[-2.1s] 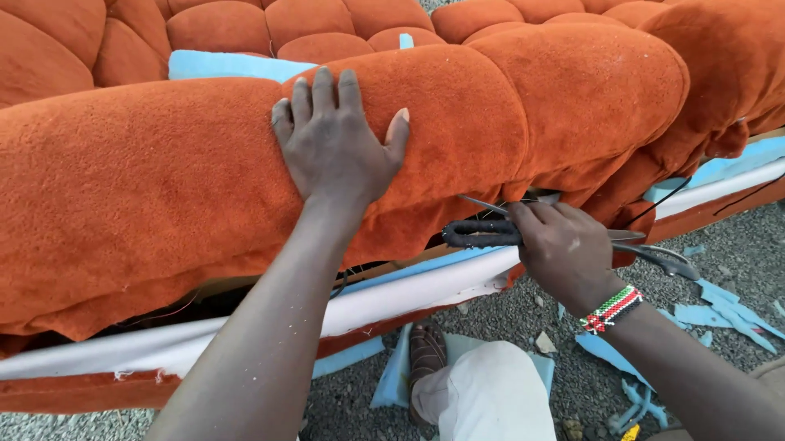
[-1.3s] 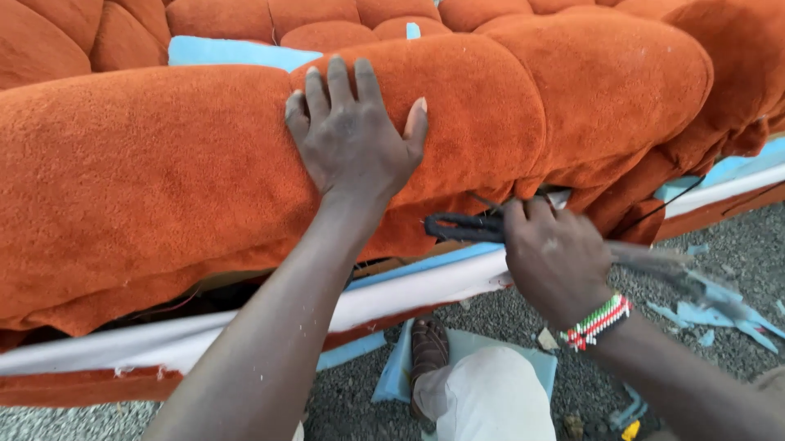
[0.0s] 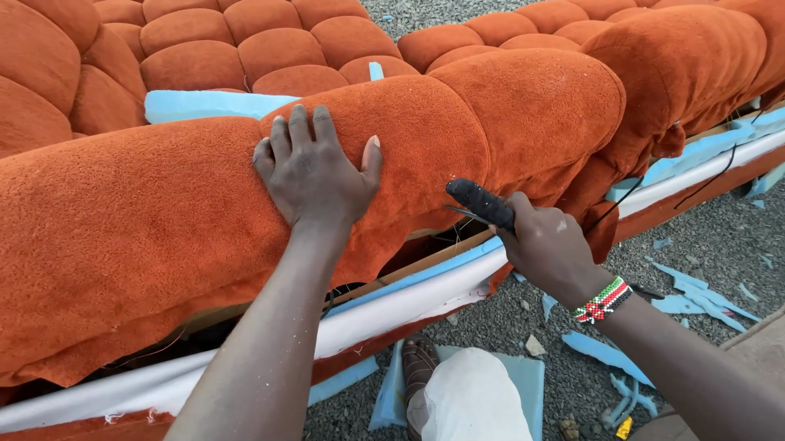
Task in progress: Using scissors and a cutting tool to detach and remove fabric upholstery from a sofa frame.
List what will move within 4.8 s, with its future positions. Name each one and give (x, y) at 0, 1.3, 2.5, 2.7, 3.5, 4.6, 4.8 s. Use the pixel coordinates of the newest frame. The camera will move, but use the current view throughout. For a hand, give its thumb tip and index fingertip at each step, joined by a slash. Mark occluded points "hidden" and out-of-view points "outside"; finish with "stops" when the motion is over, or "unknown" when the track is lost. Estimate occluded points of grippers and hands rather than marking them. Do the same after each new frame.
black-handled scissors: (505, 218) (619, 209) (595, 209) (599, 203) (570, 121) (621, 146) (617, 148)
left hand: (374, 140)/(319, 110) (464, 171)/(397, 96) (513, 169)/(466, 87) stops
right hand: (499, 227)/(510, 222) (605, 224)/(625, 215) (573, 200)/(604, 204) (584, 196)/(610, 201) (581, 146)/(582, 102) (601, 167)/(631, 139) (600, 152)/(627, 138)

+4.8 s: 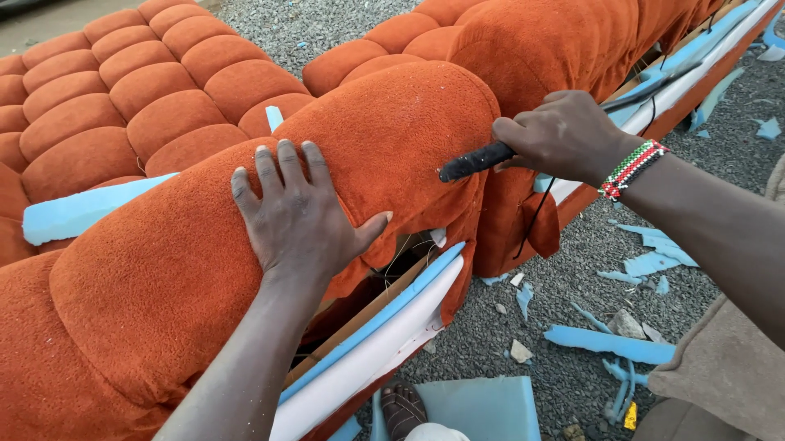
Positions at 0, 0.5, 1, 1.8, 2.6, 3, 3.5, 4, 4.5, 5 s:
black-handled scissors: (509, 149) (504, 133) (519, 166) (462, 117) (569, 338) (538, 348) (523, 350) stops
left hand: (390, 217)/(303, 145) (390, 216)/(302, 145) (390, 219)/(298, 147) (386, 218)/(302, 145) (388, 212)/(305, 150) (505, 302)/(460, 284) (464, 248)/(424, 228) (485, 183)/(449, 184) (470, 197)/(453, 196) (369, 235)/(367, 227)
right hand: (494, 158)/(516, 136) (478, 153)/(500, 124) (488, 178)/(526, 159) (459, 153)/(474, 98) (545, 323)/(560, 340) (514, 339)/(527, 351) (501, 348)/(513, 359) (501, 344)/(517, 359) stops

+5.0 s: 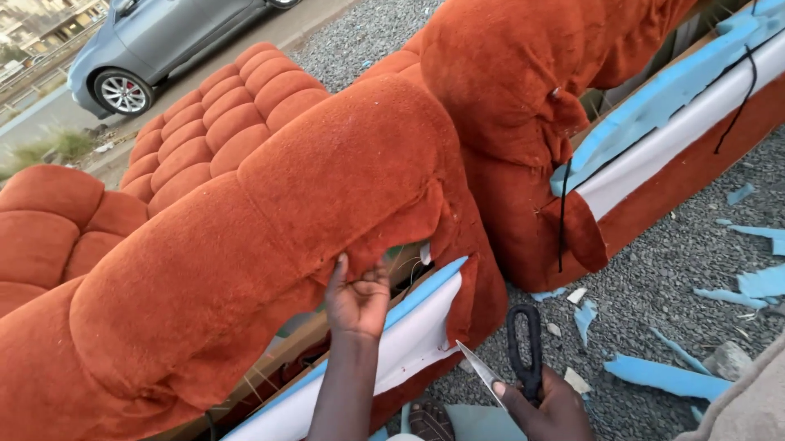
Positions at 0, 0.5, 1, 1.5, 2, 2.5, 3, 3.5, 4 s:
black-handled scissors: (522, 382) (555, 380) (375, 362) (305, 364) (300, 391) (297, 382) (289, 380) (292, 377) (298, 373)
left hand: (345, 257)/(352, 247) (316, 247)/(296, 230) (302, 216)/(247, 161) (263, 331)/(263, 304) (270, 339)/(294, 345) (272, 332)/(293, 338) (266, 334)/(280, 357) (264, 339)/(276, 335) (266, 337)/(275, 332)
right hand: (494, 376)/(519, 394) (542, 357)/(537, 363) (363, 315)/(383, 319) (298, 341)/(316, 343) (286, 377)/(289, 374) (283, 364)/(279, 368) (264, 372)/(266, 377) (269, 381)/(273, 380) (277, 387)/(283, 378)

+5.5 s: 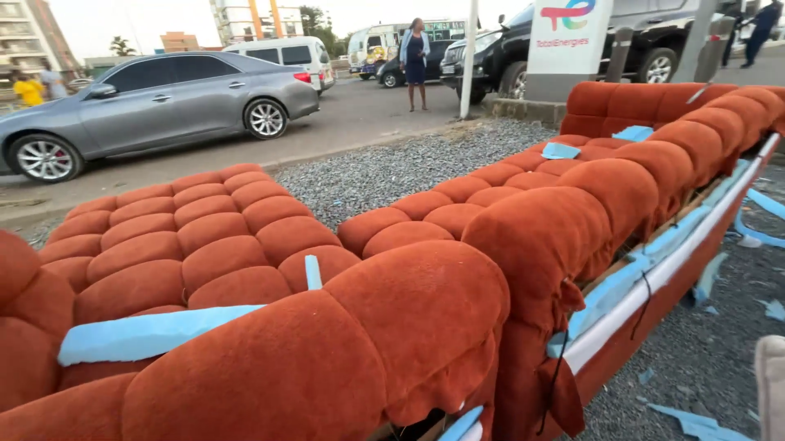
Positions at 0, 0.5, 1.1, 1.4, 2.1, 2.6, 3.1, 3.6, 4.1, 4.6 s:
black-handled scissors: hidden outside outside (441, 430) (441, 431) outside outside outside (380, 374) outside

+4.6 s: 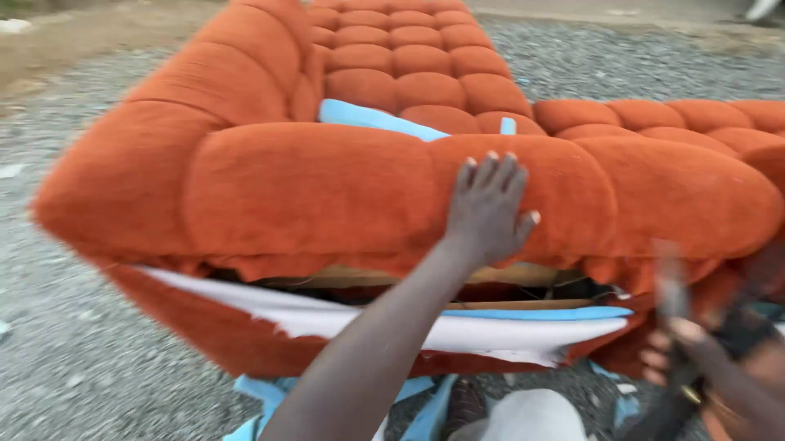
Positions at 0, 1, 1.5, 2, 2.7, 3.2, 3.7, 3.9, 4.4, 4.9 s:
black-handled scissors: (693, 361) hidden hidden (589, 383) (577, 381) (576, 377) (580, 381) (554, 382) (580, 398) (573, 397)
left hand: (531, 219)/(519, 176) (363, 333)/(363, 333) (366, 331)/(366, 330) (365, 326)/(364, 324) (307, 203)/(306, 213) unknown

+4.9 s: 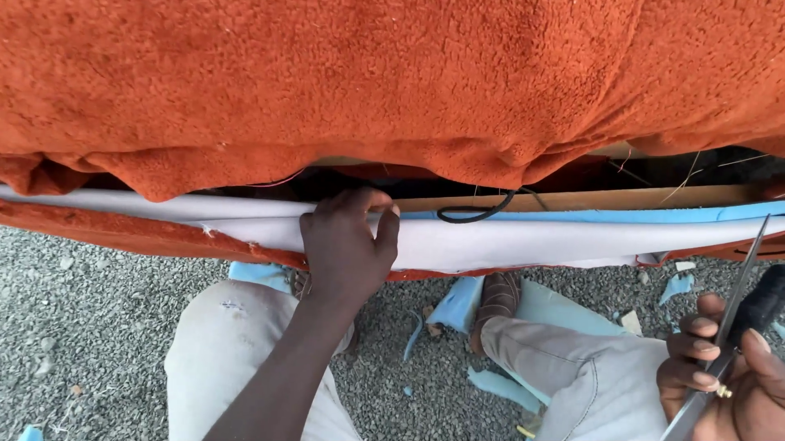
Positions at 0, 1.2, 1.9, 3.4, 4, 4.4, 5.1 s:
black-handled scissors: (724, 361) (697, 320) (379, 329) (256, 164) (112, 157) (135, 169) outside
left hand: (391, 213)/(391, 207) (350, 185)/(335, 164) (169, 159)/(192, 188) (85, 155)/(117, 168) (124, 154)/(126, 166) (102, 165)/(128, 175) (117, 155)/(146, 168)
right hand: (744, 333)/(707, 300) (710, 314)/(678, 283) (339, 321)/(357, 279) (256, 179)/(268, 168) (174, 161)/(165, 154) (176, 178)/(174, 172) (12, 55)/(24, 20)

